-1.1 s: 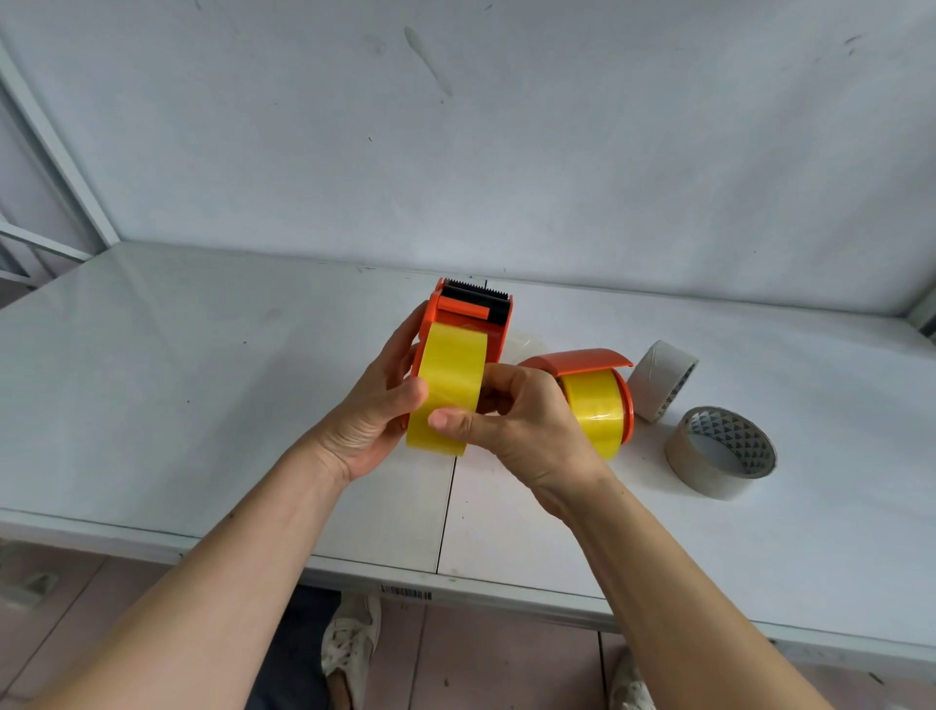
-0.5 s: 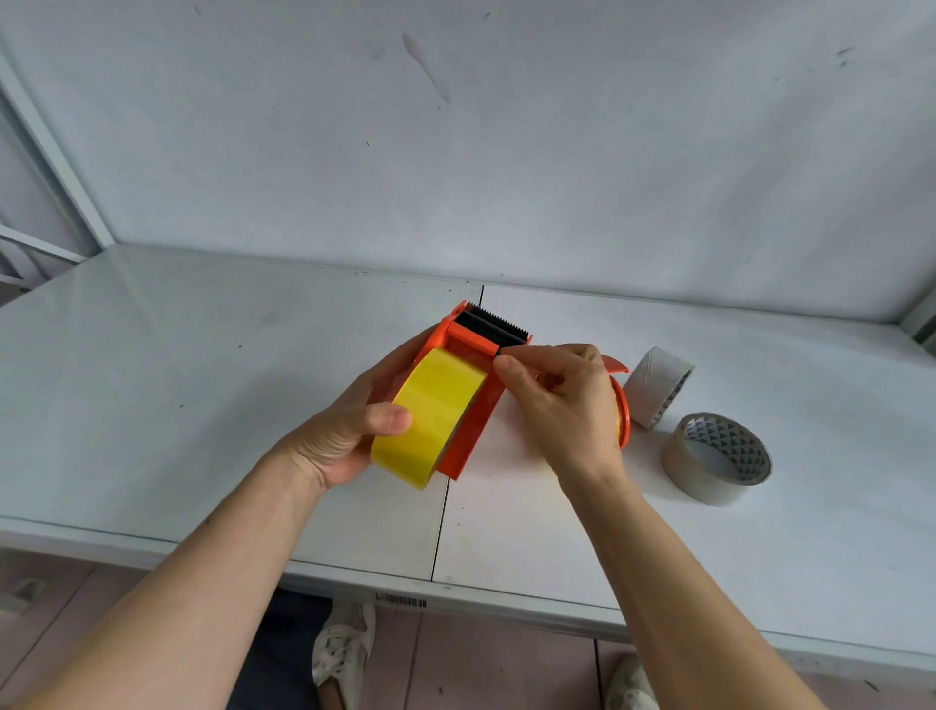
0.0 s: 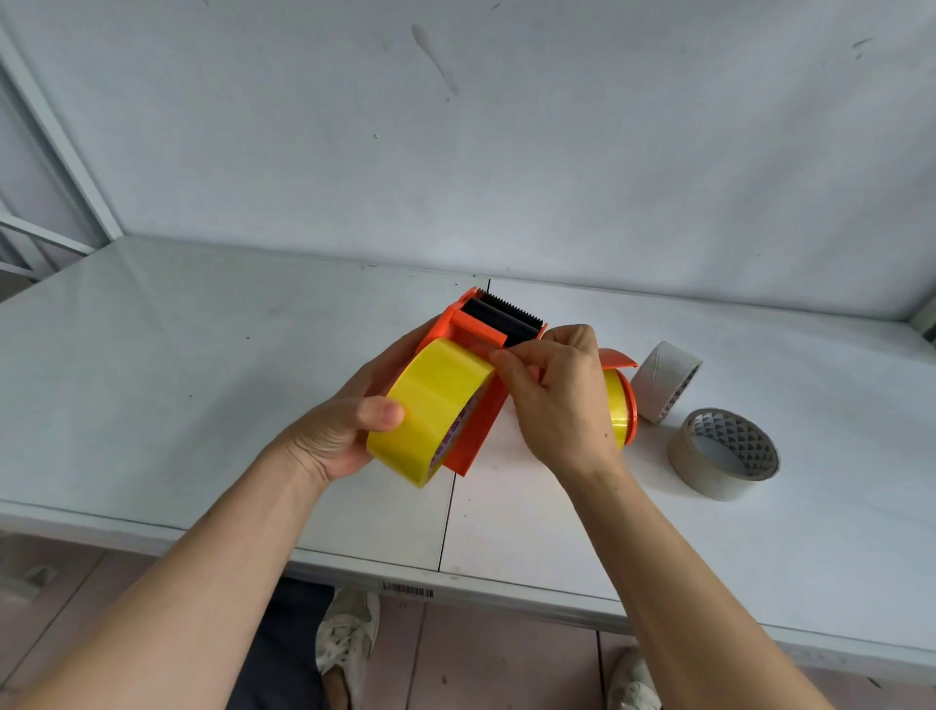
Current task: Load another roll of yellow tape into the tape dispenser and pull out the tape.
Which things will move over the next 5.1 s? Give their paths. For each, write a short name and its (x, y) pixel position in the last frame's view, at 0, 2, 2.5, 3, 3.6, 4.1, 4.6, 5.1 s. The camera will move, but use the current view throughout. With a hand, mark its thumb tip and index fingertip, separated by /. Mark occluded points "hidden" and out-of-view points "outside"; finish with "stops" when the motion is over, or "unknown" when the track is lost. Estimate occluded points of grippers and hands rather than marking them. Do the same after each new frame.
orange tape dispenser with yellow tape roll: (449, 391) (439, 424) (441, 434) (450, 407) (475, 405) (420, 375) (400, 393) (373, 406)
right hand: (498, 351)/(491, 355) (528, 336)/(543, 370) (502, 311)/(505, 376) (526, 305)/(533, 328) (532, 296)/(538, 323) (469, 269)/(479, 300) (470, 276)/(480, 296) (529, 244)/(528, 277)

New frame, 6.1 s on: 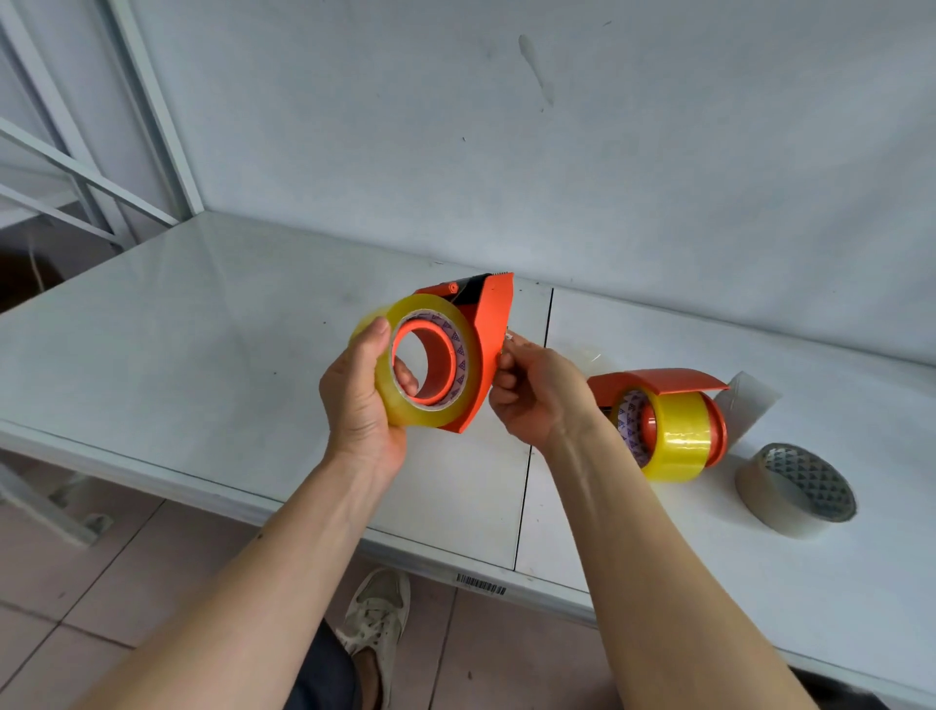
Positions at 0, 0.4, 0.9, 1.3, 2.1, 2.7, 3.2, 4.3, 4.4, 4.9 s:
orange tape dispenser with yellow tape roll: (442, 353) (453, 357) (491, 348) (517, 351) (485, 351) (485, 353) (487, 353) (513, 376) stops
left hand: (395, 319)/(404, 341) (415, 315)/(437, 330) (431, 339)/(490, 358) (487, 369)/(500, 390) (443, 372)/(495, 399) (453, 376)/(494, 401) (457, 375)/(494, 398) (489, 452)/(433, 380) stops
right hand: (503, 352)/(497, 343) (516, 313)/(478, 345) (542, 312)/(517, 316) (528, 300)/(532, 301) (454, 305)/(474, 329) (453, 305)/(485, 316) (443, 326)/(472, 316) (472, 346)/(493, 329) (473, 349)/(497, 332) (479, 349)/(504, 342)

